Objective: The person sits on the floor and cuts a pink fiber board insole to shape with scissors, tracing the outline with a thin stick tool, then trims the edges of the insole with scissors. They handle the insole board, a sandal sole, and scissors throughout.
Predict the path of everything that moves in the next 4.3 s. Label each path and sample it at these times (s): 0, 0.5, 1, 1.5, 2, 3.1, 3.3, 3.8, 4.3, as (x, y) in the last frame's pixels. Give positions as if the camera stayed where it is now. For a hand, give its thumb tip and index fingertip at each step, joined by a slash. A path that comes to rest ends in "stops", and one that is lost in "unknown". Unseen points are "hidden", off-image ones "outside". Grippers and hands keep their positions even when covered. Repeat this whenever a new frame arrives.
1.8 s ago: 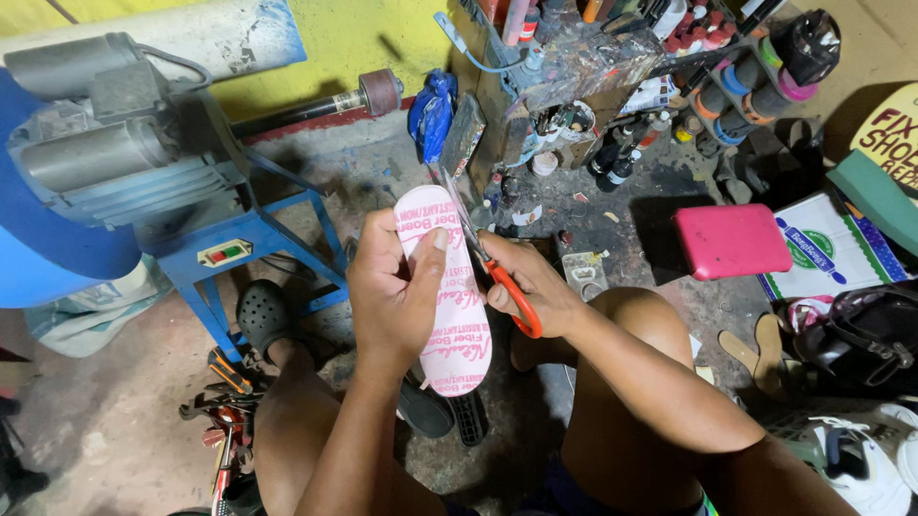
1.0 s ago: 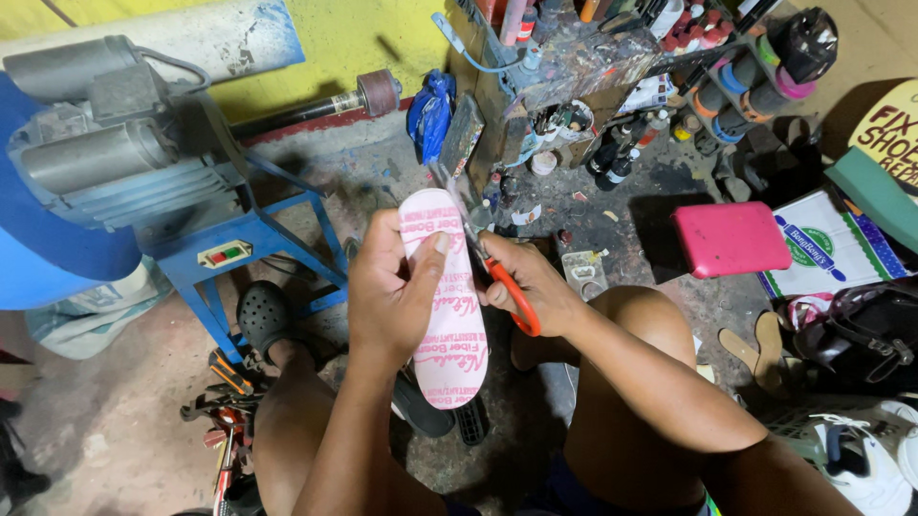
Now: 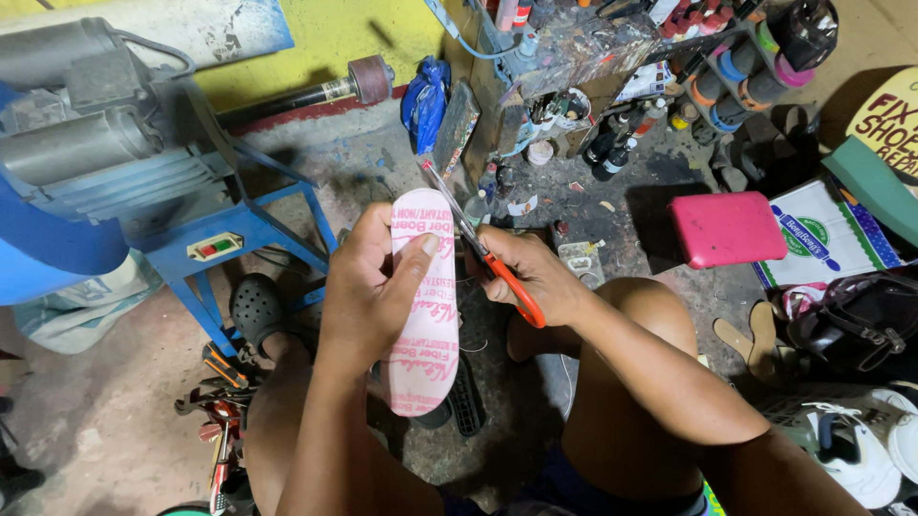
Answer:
pink fiber board insole: (427, 302) (423, 309) (423, 317) (418, 325) (417, 336) (412, 351) (408, 352) (410, 360) (409, 364)
orange-handled scissors: (485, 254) (491, 260) (499, 269) (500, 275) (504, 283) (498, 298) (498, 299) (501, 305) (500, 307)
left hand: (431, 242)/(420, 234) (435, 247)/(427, 234) (439, 259)/(425, 249) (439, 273)/(431, 254) (441, 284)/(429, 267) (434, 308)/(425, 290) (433, 313)/(420, 298) (436, 320)/(428, 300) (436, 329)/(425, 308)
right hand: (482, 288)/(479, 269) (492, 293)/(482, 271) (508, 300)/(492, 284) (502, 310)/(500, 290) (507, 322)/(508, 298) (505, 338)/(502, 310) (506, 343)/(507, 314) (509, 349)/(507, 318) (512, 351)/(507, 319)

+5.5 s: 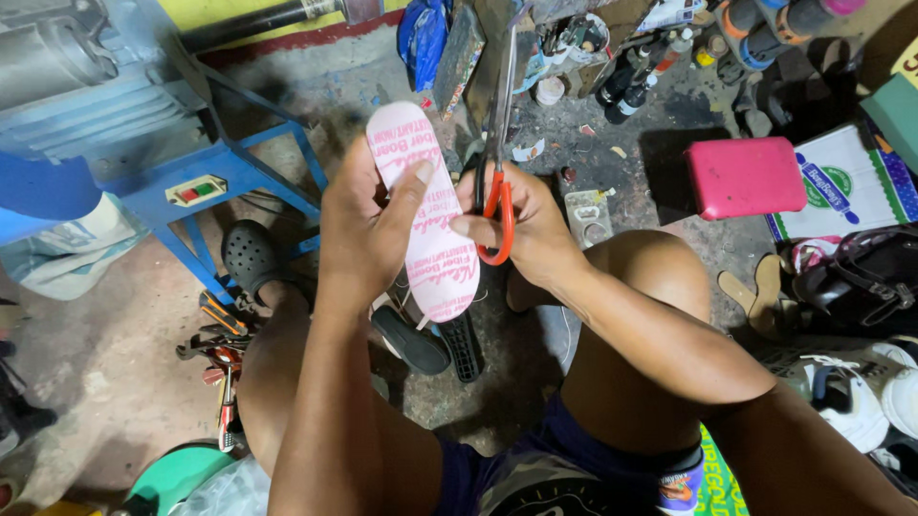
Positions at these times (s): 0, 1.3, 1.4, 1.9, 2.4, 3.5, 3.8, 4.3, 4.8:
pink fiber board insole: (427, 212) (347, 123) (341, 120) (351, 125) (355, 129) (369, 141) (385, 151) (382, 162) (400, 167)
orange-handled scissors: (496, 161) (484, 189) (482, 205) (483, 221) (484, 223) (481, 228) (485, 230) stops
left hand: (422, 168)/(417, 149) (405, 168)/(396, 150) (400, 166)/(388, 146) (402, 171)/(389, 147) (402, 177)/(392, 150) (416, 188)/(409, 171) (426, 196)/(418, 171) (420, 194)/(420, 174) (434, 202)/(433, 180)
right hand: (456, 228)/(466, 204) (473, 225)/(467, 213) (478, 241)/(471, 230) (481, 256)/(472, 241) (477, 251)/(481, 241) (469, 255)/(472, 249) (471, 253)/(464, 245) (478, 257)/(471, 259) (477, 248)/(485, 250)

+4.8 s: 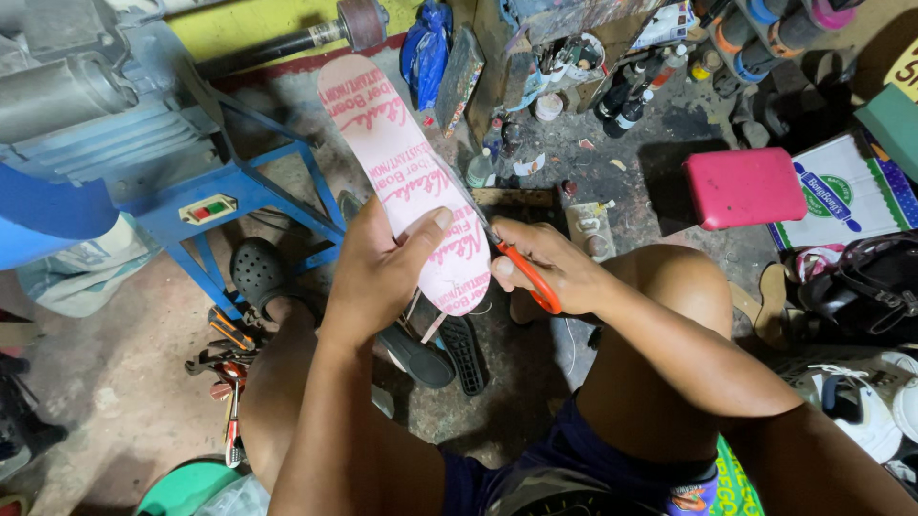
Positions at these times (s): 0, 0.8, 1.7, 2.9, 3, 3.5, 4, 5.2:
pink fiber board insole: (412, 186) (401, 186) (413, 205) (414, 223) (427, 230) (427, 233) (454, 243) (461, 256)
orange-handled scissors: (498, 242) (494, 246) (504, 252) (495, 258) (499, 259) (500, 260) (509, 261) (509, 258)
left hand: (445, 219)/(443, 197) (405, 189)/(417, 184) (424, 205)/(430, 197) (401, 189)/(414, 187) (418, 196)/(426, 196) (418, 197)/(426, 200) (448, 210)/(451, 208) (457, 220)/(455, 223)
right hand: (487, 263)/(494, 264) (493, 271)/(486, 268) (501, 281)/(500, 272) (484, 278)/(490, 274) (485, 276)/(488, 271) (488, 277)/(486, 272) (496, 277)/(484, 261) (501, 287)/(471, 257)

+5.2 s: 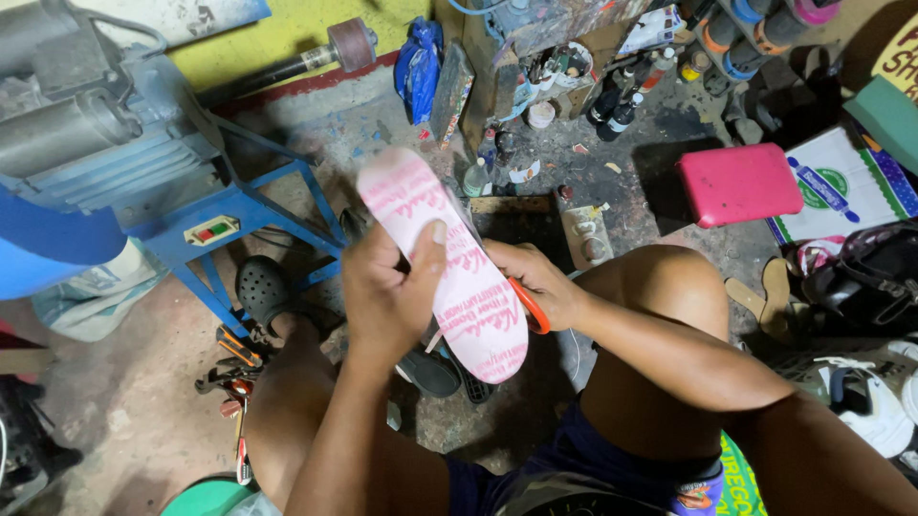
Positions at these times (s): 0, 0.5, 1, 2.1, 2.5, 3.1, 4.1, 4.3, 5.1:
pink fiber board insole: (448, 265) (464, 271) (457, 268) (468, 273) (466, 291) (462, 291) (464, 295) (443, 271) (491, 204)
orange-handled scissors: (496, 265) (508, 265) (500, 264) (504, 260) (498, 270) (494, 269) (488, 262) (497, 223) (654, 107)
left hand: (441, 232)/(440, 234) (453, 239)/(453, 232) (448, 233)/(447, 239) (456, 239)/(456, 236) (443, 227)/(444, 229) (441, 223)/(442, 222) (446, 233)/(446, 226) (417, 215)/(424, 230) (428, 230)/(421, 194)
right hand: (489, 293)/(460, 266) (495, 295)/(465, 257) (494, 289)/(466, 262) (494, 279)/(486, 266) (485, 295)/(475, 275) (483, 292)/(469, 272) (487, 281)/(483, 273) (495, 250)/(487, 253) (585, 156)/(606, 123)

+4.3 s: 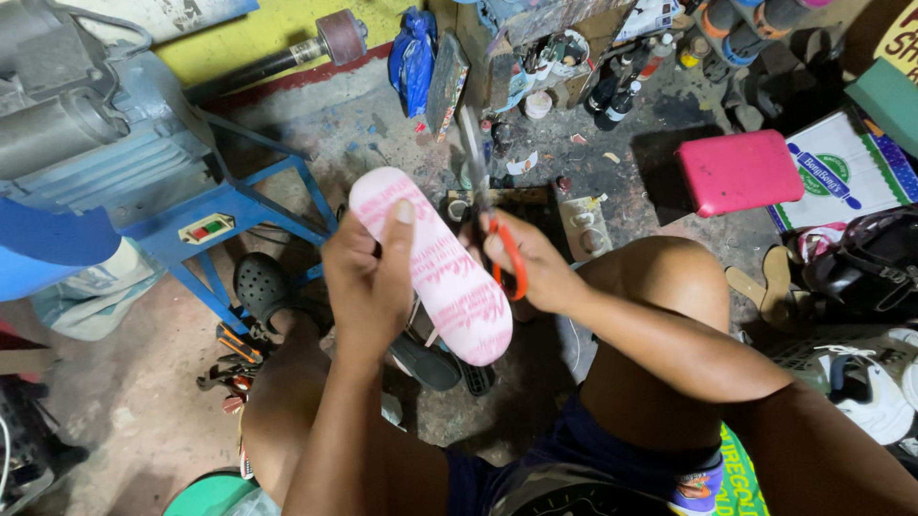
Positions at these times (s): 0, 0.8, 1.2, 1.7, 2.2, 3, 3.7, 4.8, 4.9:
pink fiber board insole: (432, 265) (480, 197) (522, 178) (328, 100) (264, 98) (211, 127) (207, 140) (220, 120) (231, 112)
orange-handled scissors: (488, 216) (643, 95) (636, 108) (468, 160) (438, 218) (435, 230) (446, 231) (453, 237) (457, 238)
left hand: (404, 210)/(412, 225) (417, 225)/(409, 189) (490, 248)/(484, 244) (380, 182)/(373, 168) (336, 171)/(322, 153) (328, 179)/(302, 155) (337, 182)/(306, 157) (345, 192)/(308, 157) (354, 192)/(324, 161)
right hand: (486, 244)/(479, 246) (575, 146)/(595, 112) (617, 100)/(610, 100) (471, 187)/(447, 190) (441, 249)/(430, 236) (443, 263)/(421, 248) (442, 270)/(443, 242) (451, 281)/(454, 249) (455, 279)/(453, 249)

